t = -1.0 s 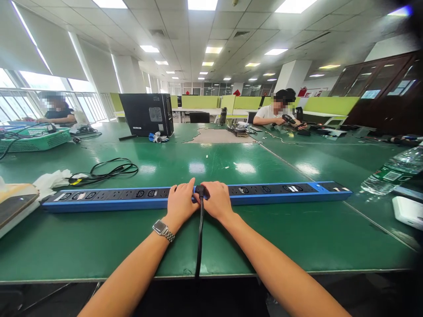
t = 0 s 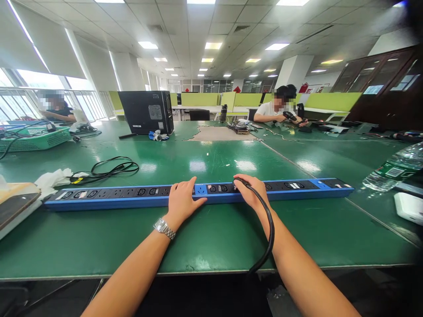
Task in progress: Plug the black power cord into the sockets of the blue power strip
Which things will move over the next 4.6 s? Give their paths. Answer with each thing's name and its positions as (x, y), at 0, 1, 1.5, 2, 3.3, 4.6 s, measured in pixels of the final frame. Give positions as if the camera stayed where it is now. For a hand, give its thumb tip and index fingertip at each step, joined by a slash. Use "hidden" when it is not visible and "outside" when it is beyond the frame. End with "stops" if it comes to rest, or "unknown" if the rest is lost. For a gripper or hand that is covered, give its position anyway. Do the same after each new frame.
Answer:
black power cord with plug: (240, 182) (238, 188) (239, 187) (239, 187) (202, 188) (202, 190)
right hand: (237, 181)/(233, 179) (232, 189)/(234, 180) (234, 189)/(238, 186) (234, 188)/(237, 185) (200, 189)/(204, 189) (206, 195)/(203, 188)

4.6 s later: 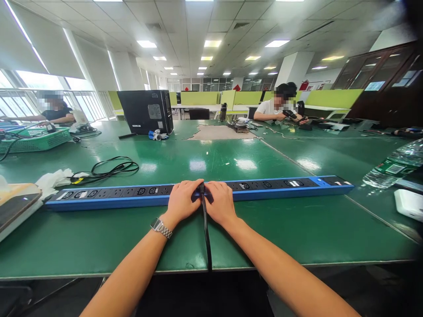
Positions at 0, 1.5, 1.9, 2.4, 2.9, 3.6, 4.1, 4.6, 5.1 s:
black power cord with plug: (202, 188) (160, 188) (161, 189) (163, 191) (163, 192) (177, 179) (201, 185) (202, 189) (200, 191)
left hand: (198, 196)/(203, 181) (165, 189)/(165, 182) (166, 190)/(167, 184) (174, 200)/(169, 182) (173, 197)/(170, 186) (183, 181)/(181, 173) (202, 187)/(202, 181) (196, 194)/(203, 180) (196, 193)/(203, 183)

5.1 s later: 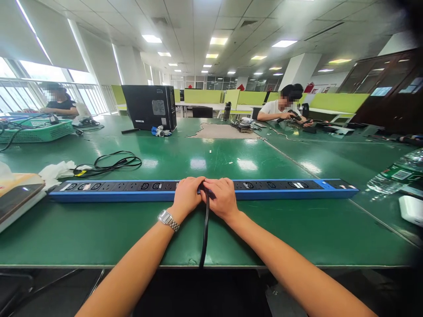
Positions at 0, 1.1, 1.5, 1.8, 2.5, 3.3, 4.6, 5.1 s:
black power cord with plug: (204, 188) (227, 173) (243, 180) (243, 180) (241, 185) (242, 185) (206, 188) (206, 188)
right hand: (202, 191)/(201, 185) (220, 172)/(222, 165) (241, 179)/(239, 175) (239, 181)/(237, 176) (235, 186)/(234, 179) (236, 184)/(238, 183) (203, 189)/(203, 182) (209, 192)/(203, 181)

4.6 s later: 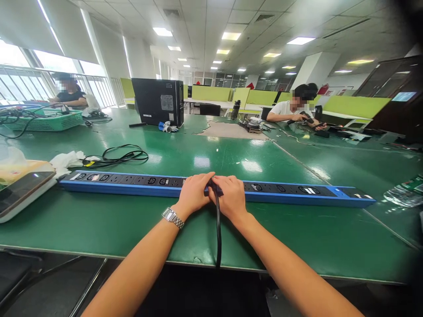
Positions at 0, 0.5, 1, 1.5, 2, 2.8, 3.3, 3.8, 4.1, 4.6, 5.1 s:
black power cord with plug: (213, 187) (214, 187) (214, 185) (157, 169) (171, 177) (169, 177) (207, 179) (213, 183) stops
left hand: (207, 190)/(214, 174) (210, 192)/(214, 176) (209, 185)/(215, 176) (166, 167)/(166, 164) (175, 181)/(178, 174) (180, 178)/(176, 171) (213, 180)/(211, 175) (214, 186)/(215, 179) (211, 190)/(214, 175) stops
right hand: (210, 187)/(211, 181) (216, 191)/(211, 180) (215, 192)/(217, 181) (214, 192)/(217, 182) (214, 192)/(218, 182) (223, 187)/(221, 182) (226, 185)/(223, 183) (222, 188)/(220, 182) (217, 189)/(218, 179) stops

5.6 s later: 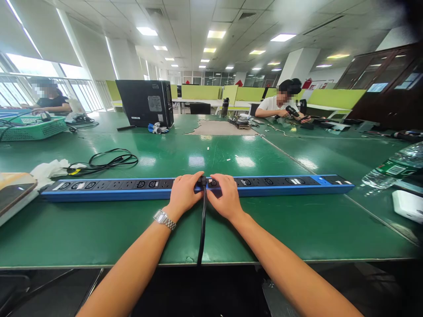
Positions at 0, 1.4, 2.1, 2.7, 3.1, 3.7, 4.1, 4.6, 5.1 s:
black power cord with plug: (204, 182) (203, 183) (221, 173) (240, 179) stops
right hand: (208, 189)/(208, 177) (201, 185)/(203, 175) (217, 172)/(214, 171) (240, 173)/(238, 181) (237, 174)/(235, 179) (235, 177)/(234, 180) (234, 178)/(236, 181) (234, 178)/(232, 176) (233, 180)/(235, 177)

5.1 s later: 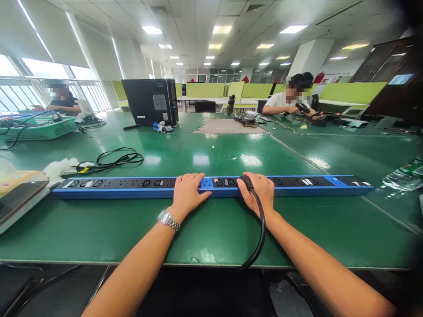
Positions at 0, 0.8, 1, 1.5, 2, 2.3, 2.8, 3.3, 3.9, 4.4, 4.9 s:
black power cord with plug: (246, 181) (246, 182) (247, 182) (255, 178) (204, 183) (156, 174) (165, 178) (165, 179) (168, 182) stops
left hand: (209, 192)/(206, 176) (209, 192)/(206, 176) (209, 192)/(206, 176) (209, 191)/(206, 175) (213, 183)/(209, 173) (169, 171)/(164, 167) (173, 178)/(169, 174) (174, 179)/(172, 175) (175, 184)/(174, 177) (178, 192)/(176, 175) (180, 190)/(174, 174)
right hand: (240, 180)/(242, 176) (242, 182)/(245, 182) (242, 182)/(246, 182) (249, 178)/(250, 178) (228, 189)/(226, 186) (232, 186)/(231, 188) stops

